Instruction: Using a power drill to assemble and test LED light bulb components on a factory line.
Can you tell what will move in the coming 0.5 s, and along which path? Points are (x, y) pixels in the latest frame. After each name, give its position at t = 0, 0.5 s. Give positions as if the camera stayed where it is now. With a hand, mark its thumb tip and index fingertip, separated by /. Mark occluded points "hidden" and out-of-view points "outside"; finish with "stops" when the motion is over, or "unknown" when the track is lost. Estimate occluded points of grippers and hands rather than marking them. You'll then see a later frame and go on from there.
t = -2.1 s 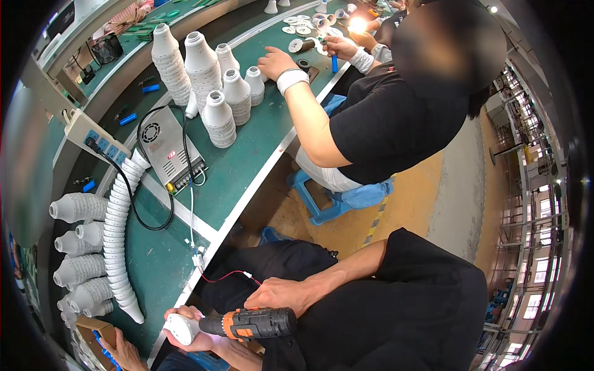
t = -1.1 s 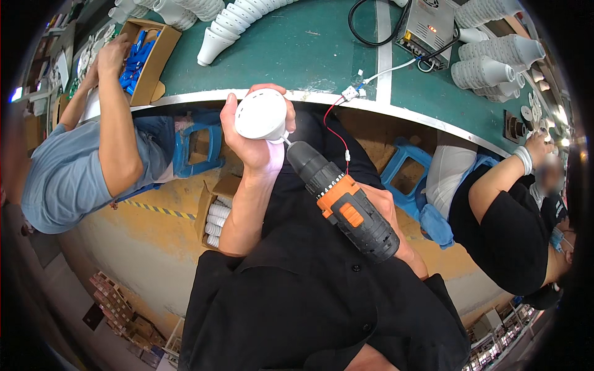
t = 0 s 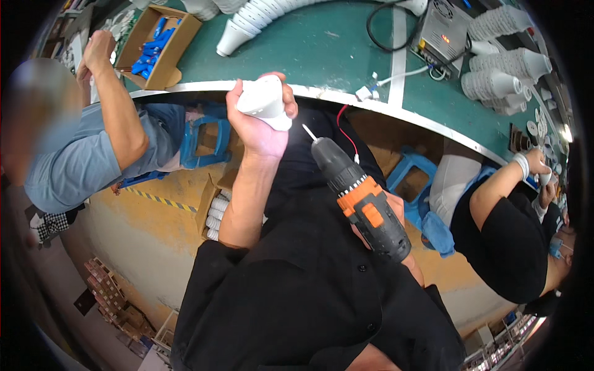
white plastic bulb housing: (265, 102) (203, 45)
left hand: (240, 85)/(283, 80) (200, 21)/(194, 35)

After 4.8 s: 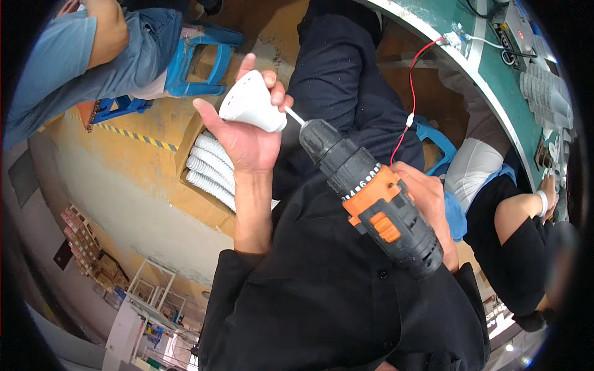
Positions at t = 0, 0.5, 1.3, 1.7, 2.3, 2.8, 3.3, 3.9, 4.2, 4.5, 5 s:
orange and black cordless drill: (376, 199) (379, 171) (361, 136) (390, 154) (394, 152) (379, 130) (376, 111) (371, 97) (372, 103) (376, 112) (383, 133)
white plastic bulb housing: (252, 104) (275, 73) (236, 25) (275, 28) (282, 28) (266, 24) (255, 4) outside (254, 1) (261, 6) (275, 20)
left hand: (196, 107)/(259, 57) (236, 46)/(292, 32) outside outside outside outside outside outside outside outside outside
right hand: (383, 205)/(385, 180) (387, 185)/(391, 167) (370, 181)/(381, 143) (397, 170)/(403, 143) (398, 168)/(404, 142) (390, 165)/(392, 131) (379, 155)/(391, 131) (365, 144)/(382, 118) (371, 149)/(386, 124) (380, 154)/(392, 132) (385, 162)/(395, 140)

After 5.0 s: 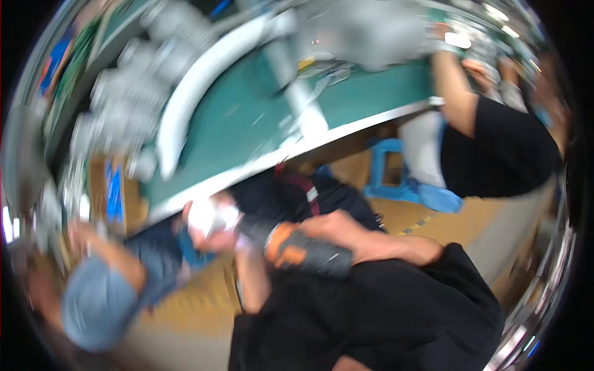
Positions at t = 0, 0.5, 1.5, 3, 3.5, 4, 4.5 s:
orange and black cordless drill: (297, 248) (308, 243) (283, 252) (275, 249) (270, 246) (270, 245) (297, 251)
white plastic bulb housing: (212, 216) (209, 220) (203, 225) (203, 221) (202, 221) (201, 219) (215, 220)
left hand: (190, 230)/(185, 199) (193, 231)/(196, 197) (185, 233)/(185, 200) (184, 228)/(186, 198) (185, 228)/(187, 198) (183, 228)/(186, 198) (206, 225)/(198, 202)
right hand: (310, 260)/(308, 243) (313, 252)/(312, 241) (304, 263)/(306, 248) (298, 261)/(296, 246) (295, 259)/(293, 245) (293, 257)/(291, 243) (306, 262)/(302, 246)

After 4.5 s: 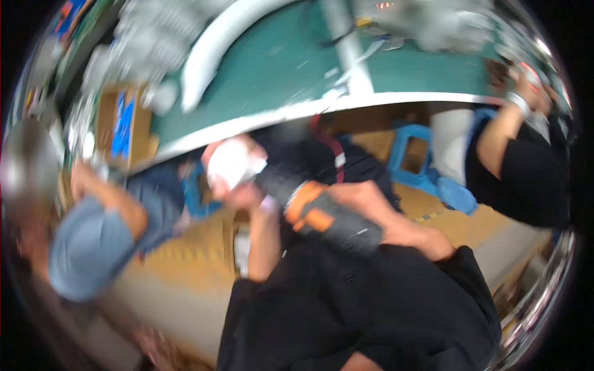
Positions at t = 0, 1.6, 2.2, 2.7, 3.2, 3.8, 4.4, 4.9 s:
orange and black cordless drill: (320, 213) (335, 207) (334, 207) (343, 197) (333, 192) (317, 208) (325, 208) (331, 202)
white plastic bulb housing: (234, 163) (230, 165) (226, 164) (205, 160) (135, 104) (150, 106) (151, 100) (151, 100)
white plastic bulb housing: (192, 95) (192, 95) (192, 95) (192, 95) (192, 95) (192, 95) (178, 92) (178, 148)
left hand: (223, 167)/(218, 140) (209, 174)/(220, 137) (205, 171)/(218, 136) (168, 174)/(191, 135) (142, 89)/(125, 100) (152, 86)/(141, 87) (202, 83)/(168, 80) (175, 142)/(167, 128)
right hand: (328, 228)/(327, 209) (336, 223)/(333, 208) (338, 223)/(334, 208) (344, 216)/(339, 200) (339, 209)/(330, 191) (333, 223)/(329, 207) stops

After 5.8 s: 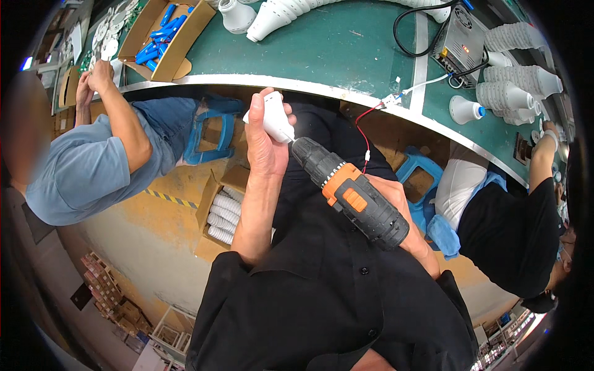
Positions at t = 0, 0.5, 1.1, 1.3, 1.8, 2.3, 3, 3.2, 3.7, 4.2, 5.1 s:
left hand: (250, 98)/(274, 90) (232, 105)/(273, 89) (234, 111)/(269, 89) (236, 111)/(269, 87) (239, 109)/(270, 87) (240, 107)/(271, 84) (232, 108)/(260, 82) (241, 109)/(271, 84) (241, 111)/(270, 86) (250, 111)/(282, 89) (241, 104)/(276, 81)

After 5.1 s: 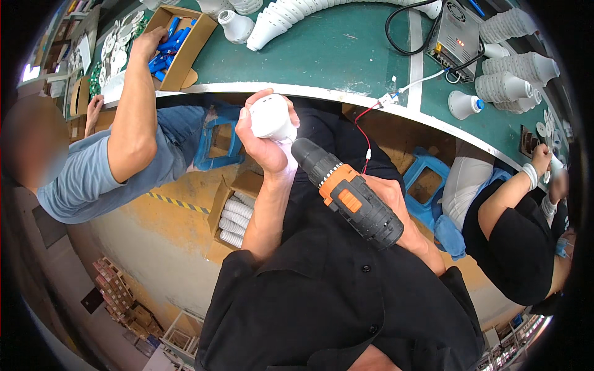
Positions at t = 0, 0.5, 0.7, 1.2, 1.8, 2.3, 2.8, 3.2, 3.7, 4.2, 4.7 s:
orange and black cordless drill: (347, 193) (347, 195) (346, 194) (349, 161) (350, 158) (357, 193) (382, 181) (431, 131) (414, 97) (404, 106) (400, 106)
white plastic bulb housing: (272, 118) (269, 118) (262, 114) (201, 48) (240, 20) (234, 23) stops
white LED bulb with blue base: (465, 105) (465, 105) (465, 105) (465, 105) (465, 105) (427, 81) (366, 55) (320, 76) (352, 110) (350, 121) (351, 114)
left hand: (240, 112)/(272, 89) (238, 112)/(269, 89) (230, 109)/(261, 85) (222, 33)/(201, 31) (253, 8)/outside (455, 106)/(472, 109) (375, 50)/(382, 58) (303, 68)/(348, 69) (332, 102)/(372, 108) (350, 148)/(363, 124) (353, 147)/(360, 145)
right hand: (349, 208)/(352, 191) (350, 211)/(353, 193) (350, 209)/(352, 193) (366, 166)/(366, 143) (364, 173)/(369, 145) (376, 209)/(373, 185) (386, 201)/(389, 184) (405, 148)/(409, 131) (385, 121)/(388, 97) (370, 136)/(375, 115) (366, 137)/(375, 116)

